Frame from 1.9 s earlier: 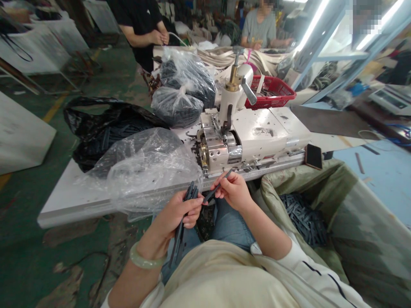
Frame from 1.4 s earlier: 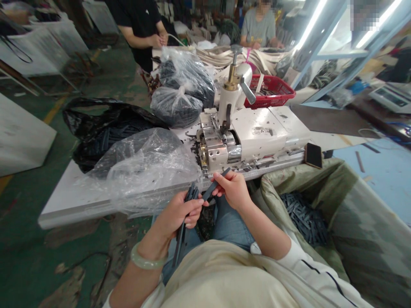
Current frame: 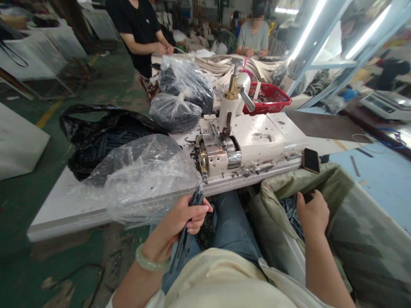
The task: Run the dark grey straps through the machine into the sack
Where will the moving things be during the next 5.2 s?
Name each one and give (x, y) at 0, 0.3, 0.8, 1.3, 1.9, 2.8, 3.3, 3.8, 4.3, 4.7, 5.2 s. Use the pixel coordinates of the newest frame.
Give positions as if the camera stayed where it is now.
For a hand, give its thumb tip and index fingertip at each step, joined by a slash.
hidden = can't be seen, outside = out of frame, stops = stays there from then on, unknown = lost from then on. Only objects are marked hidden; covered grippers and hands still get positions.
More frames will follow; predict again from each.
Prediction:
bundle of dark grey straps: (187, 222) (196, 239) (176, 235) (185, 231) (176, 226) (175, 223) (192, 227) (184, 243) (181, 236) (185, 232) (183, 230)
dark grey strap: hidden hidden (219, 191) (216, 195) (221, 178) (235, 146) hidden hidden hidden hidden hidden
dark grey strap: hidden hidden hidden hidden hidden hidden hidden (202, 210) (212, 200) (216, 200) (214, 196)
left hand: (211, 208)/(210, 210) (224, 225)/(222, 226) (199, 211)/(200, 215) (208, 207)/(200, 214) (196, 203)/(201, 203) (195, 201)/(201, 201) (216, 212)/(220, 210) (207, 226)/(210, 225) (202, 203)/(211, 215) (207, 208)/(200, 217) (202, 210)/(202, 206)
right hand: (295, 190)/(306, 190) (213, 199)/(207, 202) (235, 172)/(232, 177) (226, 181)/(214, 184) (221, 172)/(215, 177) (239, 148)/(236, 156) (263, 188)/(258, 188) (212, 190)/(214, 196) (226, 178)/(229, 186) (232, 181)/(226, 184) (225, 188)/(215, 188)

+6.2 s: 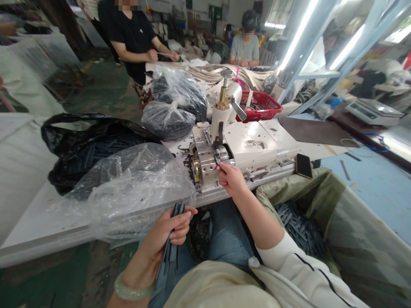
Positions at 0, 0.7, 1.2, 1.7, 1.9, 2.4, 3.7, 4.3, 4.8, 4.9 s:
bundle of dark grey straps: (172, 237) (182, 242) (179, 266) (172, 258) (170, 260) (172, 255) (176, 247) (178, 248) stops
dark grey strap: hidden hidden hidden (213, 217) (210, 221) (209, 218) (214, 207) stops
left hand: (192, 213)/(196, 213) (205, 221)/(210, 218) (202, 226)/(200, 233) (190, 222)/(202, 234) (196, 229)/(194, 238) (197, 228)/(199, 231) (200, 220)/(192, 223) (203, 220)/(197, 221) stops
right hand: (219, 160)/(220, 170) (279, 196)/(286, 192) (203, 221)/(203, 222) (231, 208)/(231, 212) (226, 217)/(225, 214) (218, 213)/(214, 214) (218, 209)/(212, 204) (213, 200)/(215, 207) (218, 206)/(213, 200) (220, 207)/(213, 202)

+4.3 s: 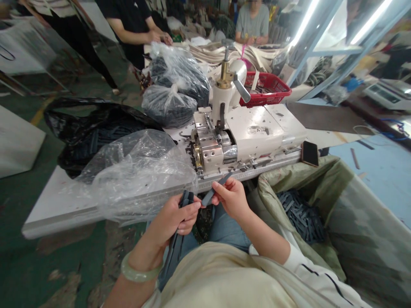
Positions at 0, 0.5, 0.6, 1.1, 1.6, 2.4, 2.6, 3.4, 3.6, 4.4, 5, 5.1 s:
bundle of dark grey straps: (179, 227) (180, 226) (180, 228) (181, 224) (176, 221) (180, 216) (162, 217) (168, 225) (171, 224) (176, 221) (171, 213) (170, 212)
dark grey strap: (215, 189) (215, 189) (216, 190) (220, 151) (221, 142) hidden hidden hidden hidden hidden hidden hidden
dark grey strap: hidden hidden hidden hidden hidden hidden (176, 233) (196, 220) (198, 222) (202, 221) (219, 145) (219, 145)
left hand: (202, 203)/(197, 204) (202, 204)/(197, 204) (203, 204)/(197, 205) (202, 204)/(201, 206) (198, 201)/(197, 204) (186, 185)/(188, 185) (163, 186)/(166, 187) (183, 199)/(184, 201) (186, 198)/(189, 200) (191, 199)/(195, 201) (183, 189)/(189, 189) (182, 189)/(188, 189)
right hand: (213, 184)/(215, 191) (217, 189)/(212, 184) (219, 190)/(213, 186) (220, 157)/(219, 167) (223, 144)/(224, 152) (192, 231)/(192, 255) (183, 245)/(190, 264) (206, 215)/(191, 236) (201, 222)/(196, 231) (201, 211)/(190, 226) (223, 146)/(223, 155) (223, 147)/(223, 155)

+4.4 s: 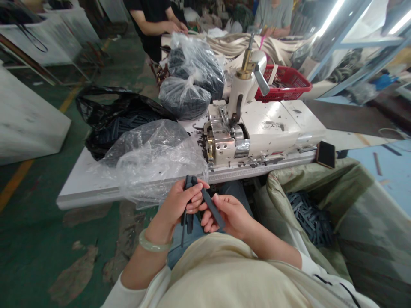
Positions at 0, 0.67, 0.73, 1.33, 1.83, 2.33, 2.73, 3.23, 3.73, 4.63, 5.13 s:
bundle of dark grey straps: (189, 205) (184, 197) (183, 197) (190, 194) (191, 196) (181, 193) (187, 201) (190, 202) (183, 195) (202, 197) (193, 206)
dark grey strap: (213, 208) (232, 138) (232, 138) (318, 181) hidden hidden hidden hidden hidden hidden hidden
dark grey strap: hidden hidden hidden hidden (199, 207) (206, 195) (211, 195) (213, 197) (233, 140) hidden hidden
left hand: (204, 186)/(207, 189) (196, 177)/(201, 178) (196, 177)/(200, 178) (201, 175)/(208, 175) (195, 171)/(197, 171) (186, 170)/(189, 177) (203, 184)/(194, 184) (206, 185)/(203, 185) (198, 179)/(198, 178) (201, 169)/(212, 176) (196, 178)/(199, 178)
right hand: (213, 198)/(201, 212) (236, 139)/(235, 149) (236, 140)/(235, 149) (313, 185)/(314, 189) (198, 220)/(207, 225) (219, 204)/(221, 220) (224, 198)/(219, 216) (216, 194)/(213, 205) (235, 141)/(234, 151) (281, 187)/(280, 189) (205, 209)/(207, 219)

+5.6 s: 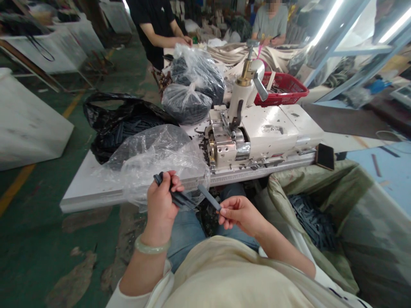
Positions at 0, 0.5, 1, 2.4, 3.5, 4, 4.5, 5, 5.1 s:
bundle of dark grey straps: (174, 192) (191, 207) (195, 209) (195, 207) (209, 195) (172, 191) (187, 211) (197, 212) (199, 212)
dark grey strap: (210, 198) (216, 196) (228, 194) (236, 147) hidden hidden hidden hidden hidden
dark grey strap: hidden hidden hidden hidden hidden (204, 202) (217, 197) (228, 192) (227, 193)
left hand: (176, 170)/(178, 175) (210, 191)/(202, 196) (215, 198)/(211, 197) (214, 192)/(213, 198) (207, 173)/(211, 175) (169, 172)/(173, 175) (208, 198)/(202, 203) (215, 199)/(211, 207) (216, 198)/(214, 207)
right hand: (220, 212)/(219, 215) (230, 196)/(225, 193) (232, 195)/(227, 190) (237, 154)/(236, 162) (269, 194)/(262, 195) (216, 209)/(216, 221) (234, 195)/(228, 196) (237, 191)/(230, 185) (236, 187)/(231, 188)

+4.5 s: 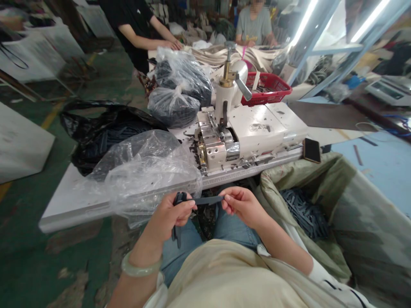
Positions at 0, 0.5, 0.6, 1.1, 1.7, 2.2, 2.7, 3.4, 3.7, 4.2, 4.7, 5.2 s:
bundle of dark grey straps: (178, 217) (189, 217) (190, 217) (191, 216) (192, 216) (193, 210) (192, 212) (192, 207) (188, 206) (193, 200) (187, 207) (182, 221)
dark grey strap: (208, 200) (219, 194) (218, 195) (218, 191) (220, 188) (219, 184) (219, 184) (223, 144) (223, 141) hidden hidden hidden
dark grey strap: hidden hidden hidden hidden hidden hidden hidden hidden hidden hidden (193, 209) (212, 204)
left hand: (198, 202)/(193, 207) (206, 202)/(203, 211) (207, 201)/(206, 210) (209, 204)/(204, 208) (209, 203)/(206, 206) (211, 199)/(208, 203) (211, 201)/(213, 204) (210, 196)/(207, 202) (207, 194)/(204, 200) (192, 172)/(202, 180) (172, 179)/(183, 189) (202, 203)/(203, 216)
right hand: (224, 197)/(220, 198) (227, 193)/(221, 187) (226, 188)/(222, 190) (225, 181)/(225, 192) (224, 184)/(216, 185) (223, 180)/(217, 181) (218, 176)/(222, 184) (222, 147)/(223, 159) (223, 139)/(225, 149) (294, 179)/(308, 178) (197, 220)/(208, 232) (223, 201)/(214, 202)

